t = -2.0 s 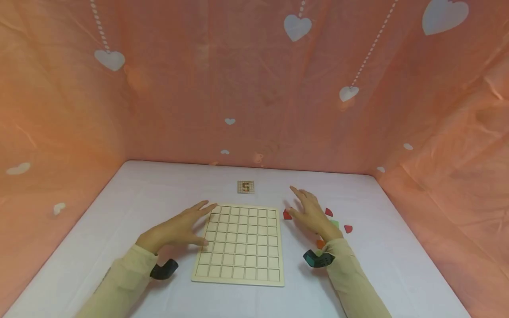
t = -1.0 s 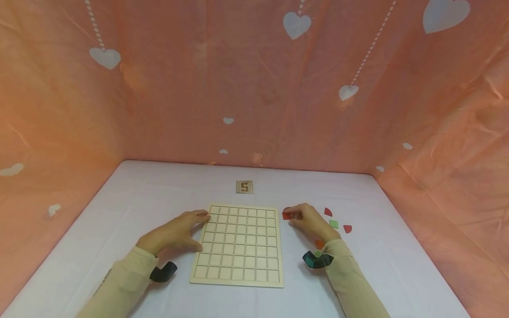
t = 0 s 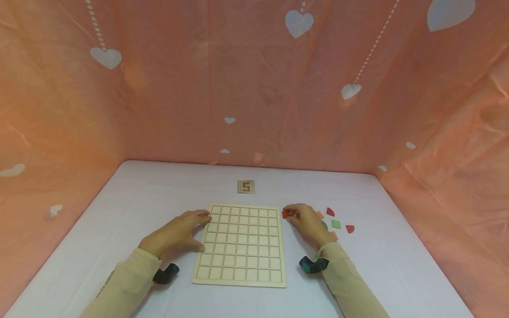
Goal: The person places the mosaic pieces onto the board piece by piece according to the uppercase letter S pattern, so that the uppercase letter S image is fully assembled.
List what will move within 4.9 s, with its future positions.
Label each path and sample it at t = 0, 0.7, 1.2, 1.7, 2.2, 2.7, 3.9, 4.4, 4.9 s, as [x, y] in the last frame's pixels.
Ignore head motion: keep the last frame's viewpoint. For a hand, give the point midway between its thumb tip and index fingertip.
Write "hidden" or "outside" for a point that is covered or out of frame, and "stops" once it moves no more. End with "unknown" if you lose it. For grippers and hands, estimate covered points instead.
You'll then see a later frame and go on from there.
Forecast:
red quarter-circle mosaic piece: [286, 214] [283, 213] [283, 212] [272, 209] [260, 211] [256, 215] [253, 219] stops
right hand: [283, 214] [279, 215] [281, 212] [268, 210] [256, 212] [250, 216] [248, 219] stops

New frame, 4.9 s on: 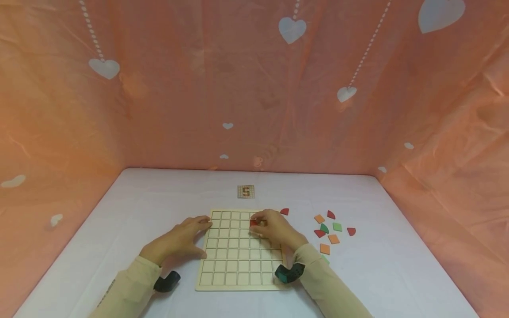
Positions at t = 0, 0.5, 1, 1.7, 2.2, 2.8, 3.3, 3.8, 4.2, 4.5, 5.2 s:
orange square mosaic piece: [319, 218] [319, 218] [319, 218] [319, 218] [319, 218] [318, 217] [318, 214] [314, 206] [303, 200] [292, 196] [266, 200]
right hand: [247, 224] [261, 214] [291, 208] [315, 214] [317, 219] [317, 220] [318, 215] [313, 208] [303, 201] [291, 197] [265, 201]

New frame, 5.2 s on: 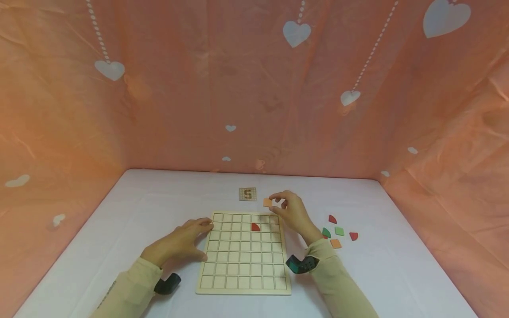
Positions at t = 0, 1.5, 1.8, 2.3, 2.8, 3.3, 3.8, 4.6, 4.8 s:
orange square mosaic piece: [267, 202] [248, 226] stops
right hand: [266, 204] [245, 225] [245, 226] [244, 227] [244, 225] [242, 226] [243, 223] [268, 206] [275, 205]

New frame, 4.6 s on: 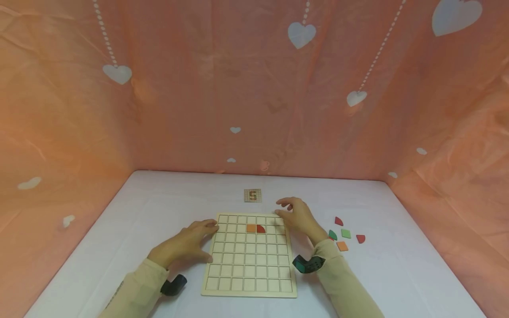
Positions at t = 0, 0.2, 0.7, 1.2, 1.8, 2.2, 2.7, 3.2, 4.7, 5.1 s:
red quarter-circle mosaic piece: [292, 216] [292, 216] [292, 216] [291, 216] [289, 212] [279, 213] [265, 218] [255, 221] [241, 228] [241, 228]
right hand: [273, 207] [280, 207] [291, 214] [291, 217] [288, 212] [277, 212] [262, 217] [253, 221] [238, 228] [238, 228]

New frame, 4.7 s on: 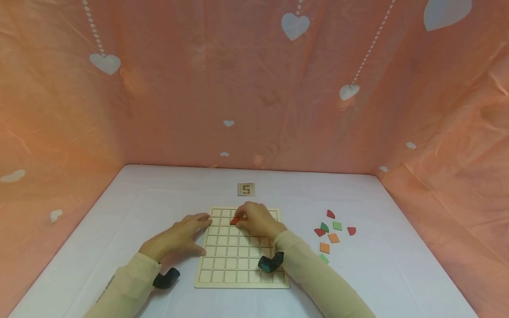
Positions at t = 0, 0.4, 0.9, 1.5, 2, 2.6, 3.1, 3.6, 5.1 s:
right hand: [231, 223] [231, 222] [232, 222] [231, 222] [237, 221] [257, 222] [277, 214] [305, 208] [337, 228]

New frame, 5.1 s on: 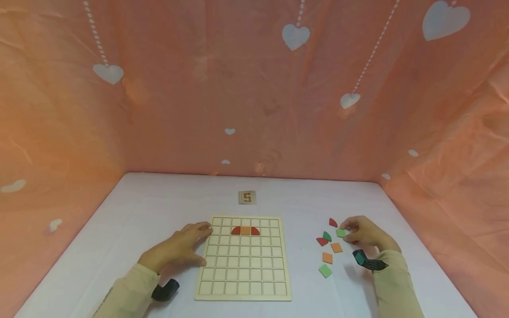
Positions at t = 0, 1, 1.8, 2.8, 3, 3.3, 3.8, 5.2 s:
light green square mosaic piece: [341, 232] [329, 217] [306, 216] [277, 226] [270, 229] [263, 233] [249, 237] [234, 239]
right hand: [339, 236] [327, 220] [305, 219] [275, 228] [269, 230] [261, 234] [247, 237] [230, 239]

